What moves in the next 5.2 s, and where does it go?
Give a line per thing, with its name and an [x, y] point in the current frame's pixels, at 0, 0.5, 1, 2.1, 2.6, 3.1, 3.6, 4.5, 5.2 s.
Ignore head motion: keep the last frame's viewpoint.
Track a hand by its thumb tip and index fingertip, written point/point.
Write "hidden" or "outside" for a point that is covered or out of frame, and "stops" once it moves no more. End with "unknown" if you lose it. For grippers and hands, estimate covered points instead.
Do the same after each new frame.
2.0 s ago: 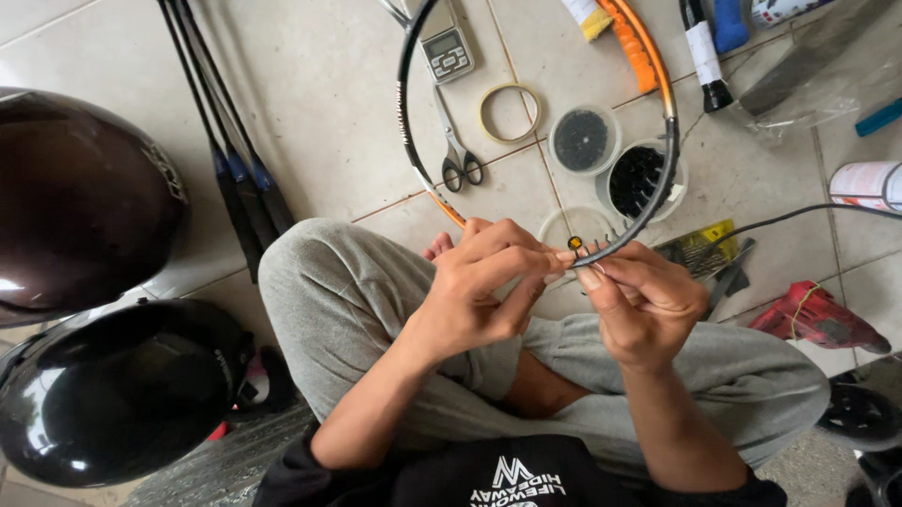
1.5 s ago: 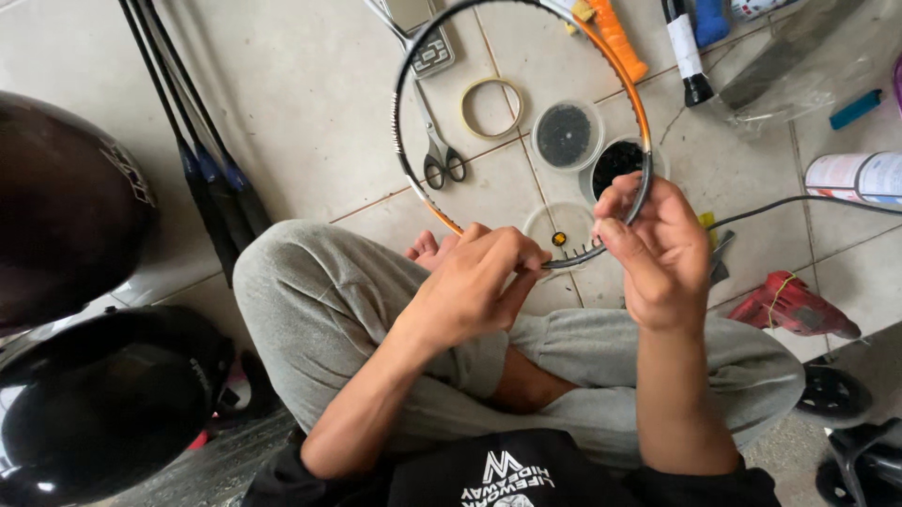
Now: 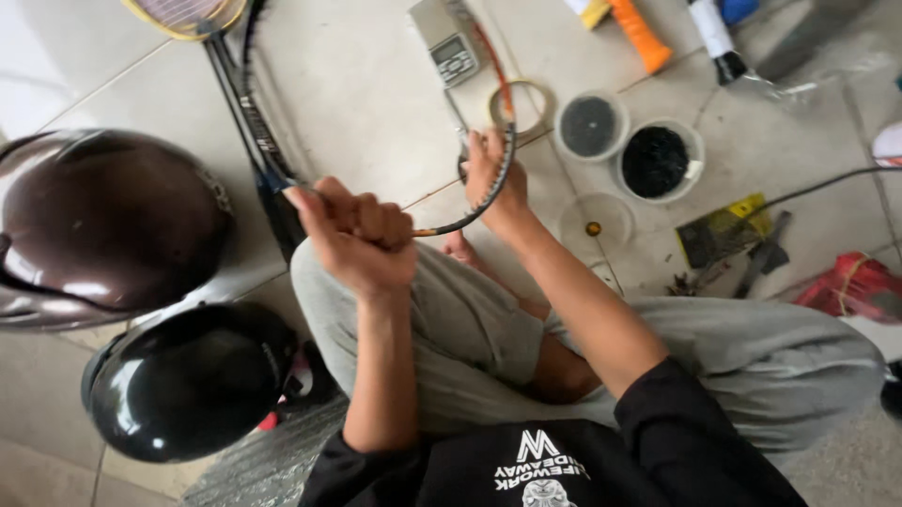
unstrung black and orange badminton racket: [510, 130] [456, 107] [470, 125] [498, 136] [504, 144] [514, 149] [514, 152] [507, 145] [499, 145]
black-handled scissors: [464, 138] [510, 195] [559, 271] [543, 260] [533, 270] [529, 264] [541, 276] [530, 274] [526, 274]
left hand: [291, 195]/[344, 222] [267, 231]/[326, 246] [288, 239]/[344, 256] [350, 260]/[388, 276] [344, 260]/[386, 276] [360, 249]/[393, 270] [345, 258]/[386, 272] [392, 263]/[428, 286] [411, 276]/[444, 293]
right hand: [463, 160]/[473, 133] [510, 221]/[511, 193] [540, 264]/[557, 225] [556, 243]/[538, 233] [549, 251]/[525, 243] [546, 235]/[532, 249] [563, 259]/[532, 249] [559, 251]/[528, 246] [545, 276]/[523, 255]

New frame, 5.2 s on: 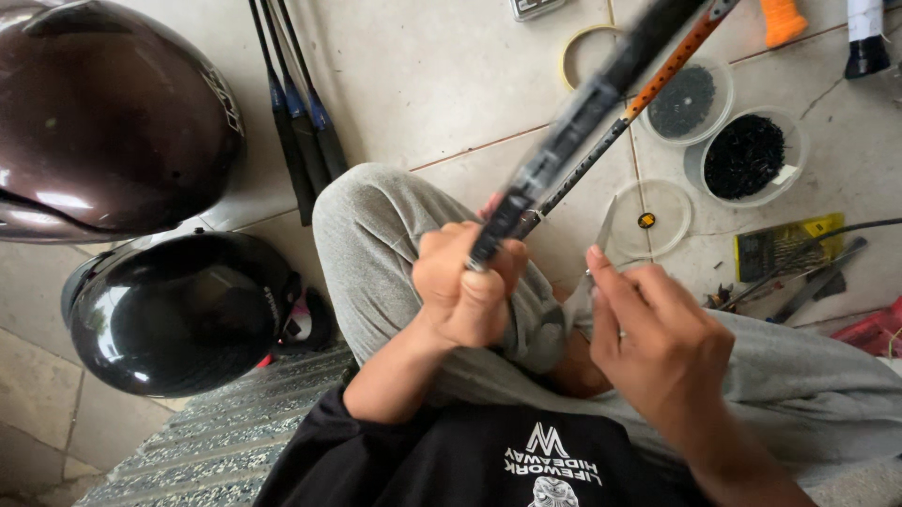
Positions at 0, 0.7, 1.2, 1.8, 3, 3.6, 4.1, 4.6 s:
unstrung black and orange badminton racket: [624, 120] [638, 114] [620, 107] [763, 176] outside outside outside outside
black-handled scissors: [589, 275] [591, 279] [608, 226] [569, 186] stops
left hand: [480, 279]/[500, 292] [523, 287]/[526, 286] [395, 242]/[429, 265] [391, 197]/[445, 237] [717, 352]/[723, 323] [697, 323]/[694, 321] [684, 316]/[688, 319] [680, 309]/[713, 297]
right hand: [609, 278]/[589, 251] [609, 268]/[603, 282] [624, 228]/[628, 201] [829, 196]/[755, 114] outside outside outside outside/[858, 217]

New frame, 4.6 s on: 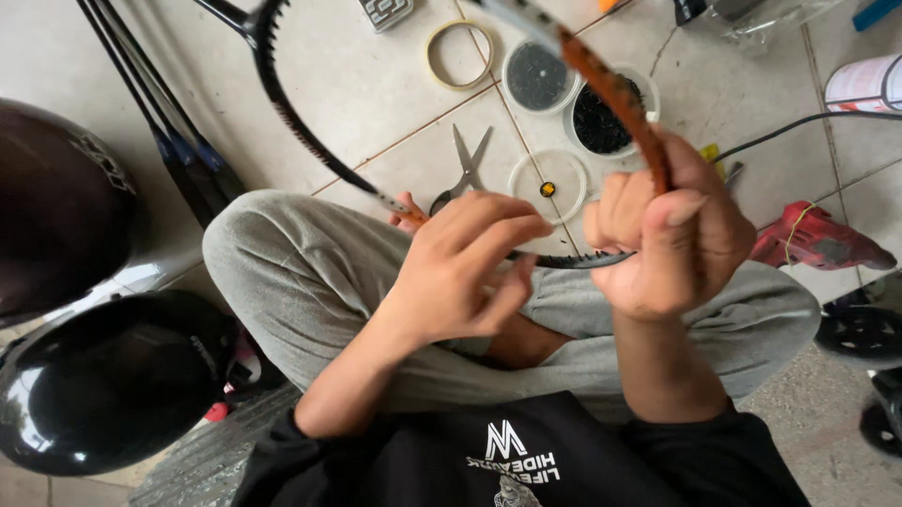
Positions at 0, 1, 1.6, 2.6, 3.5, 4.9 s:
unstrung black and orange badminton racket: [660, 183] [494, 186] [516, 173] [670, 117] [495, 148] [522, 165]
left hand: [519, 257]/[541, 239] [494, 281]/[505, 269] [516, 282]/[518, 273] [323, 243]/[309, 208] [384, 274]/[428, 299] [448, 288]/[466, 297]
right hand: [680, 203]/[624, 140] [543, 205]/[521, 158] [552, 196]/[534, 153] [694, 120]/[651, 72] [463, 223]/[455, 220] [474, 229]/[472, 235]

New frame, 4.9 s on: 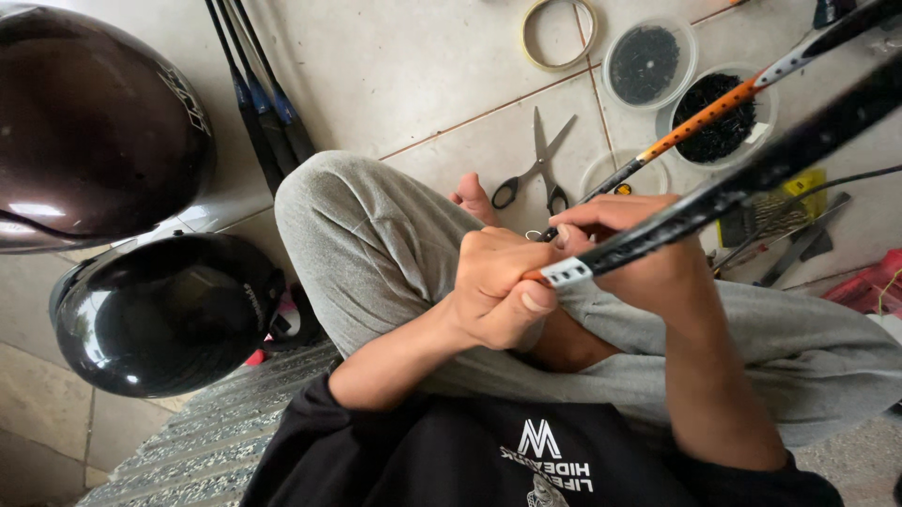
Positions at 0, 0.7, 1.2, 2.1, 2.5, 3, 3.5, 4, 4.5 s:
unstrung black and orange badminton racket: [637, 162] [627, 172] [612, 157] [615, 145] [615, 150] [627, 152] [634, 155] [630, 154] [628, 158]
left hand: [540, 287]/[543, 296] [526, 251]/[523, 298] [652, 375]/[593, 338] [661, 385]/[602, 357] [645, 388]/[593, 359] [648, 395]/[596, 362] [667, 415]/[612, 366] [669, 407]/[613, 362] [676, 417]/[614, 362]
right hand: [558, 223]/[555, 229] [561, 236]/[564, 247] [555, 234]/[547, 222] [556, 233]/[551, 224] [551, 230]/[546, 235] [557, 230]/[555, 232] stops

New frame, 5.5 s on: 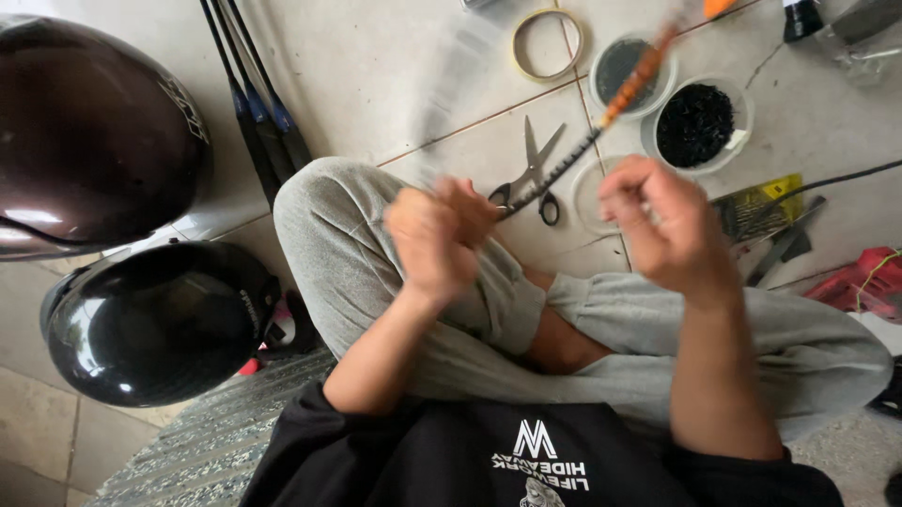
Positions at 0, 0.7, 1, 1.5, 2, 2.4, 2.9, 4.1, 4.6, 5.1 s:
unstrung black and orange badminton racket: [598, 131] [557, 108] [543, 102] [559, 115] [573, 108] [557, 118] [541, 105] [725, 30] outside outside
yellow drill bit case: [758, 208] [758, 208] [758, 208] [780, 181] [829, 171] stops
left hand: [456, 203]/[460, 245] [357, 118]/[390, 166] [362, 114]/[389, 165] [370, 106]/[392, 165] [389, 105]/[411, 142] [407, 115]/[425, 131] [438, 139]/[419, 131] [593, 122]/[603, 111] [604, 114]/[590, 131] [640, 199]/[561, 199]
right hand: [608, 198]/[599, 199] [649, 181]/[666, 205] [808, 238]/[848, 284] [729, 225]/[740, 242] [659, 271]/[706, 263] [695, 214]/[720, 232] [716, 195]/[715, 208] outside unknown

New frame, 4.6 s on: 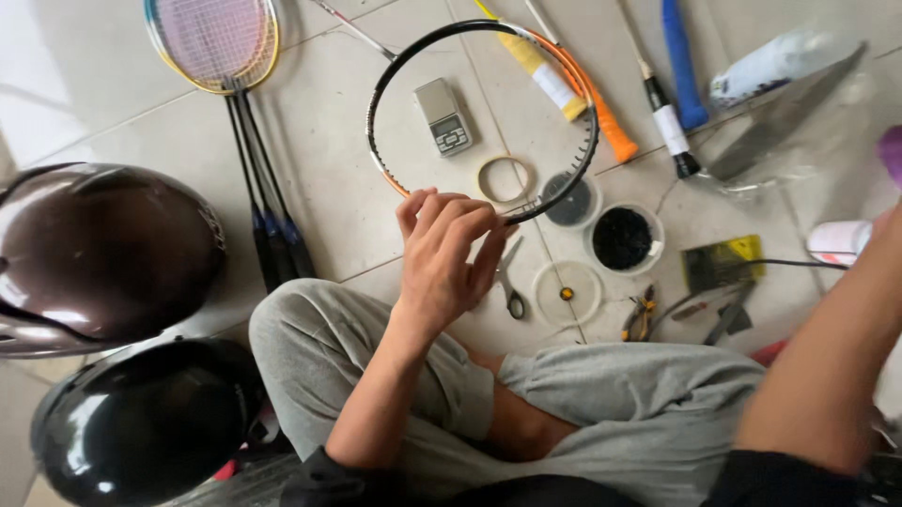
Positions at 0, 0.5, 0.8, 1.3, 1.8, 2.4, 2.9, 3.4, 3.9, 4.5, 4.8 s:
unstrung black and orange badminton racket: [593, 113] [582, 120] [590, 116] [597, 118] [597, 127] [599, 129] [599, 123] [595, 123] [601, 128] stops
small lighter: hidden [565, 274] [566, 253] [561, 239] [546, 250] [550, 251] [551, 247] [596, 242] [559, 254] [557, 247] [553, 250]
left hand: [505, 218]/[497, 229] [528, 273]/[477, 273] [518, 254]/[514, 269] [514, 249]/[525, 258] [509, 251]/[515, 264] [508, 246]/[512, 263] [513, 250]/[514, 259] [539, 279]/[495, 259] [527, 259]/[520, 261] stops

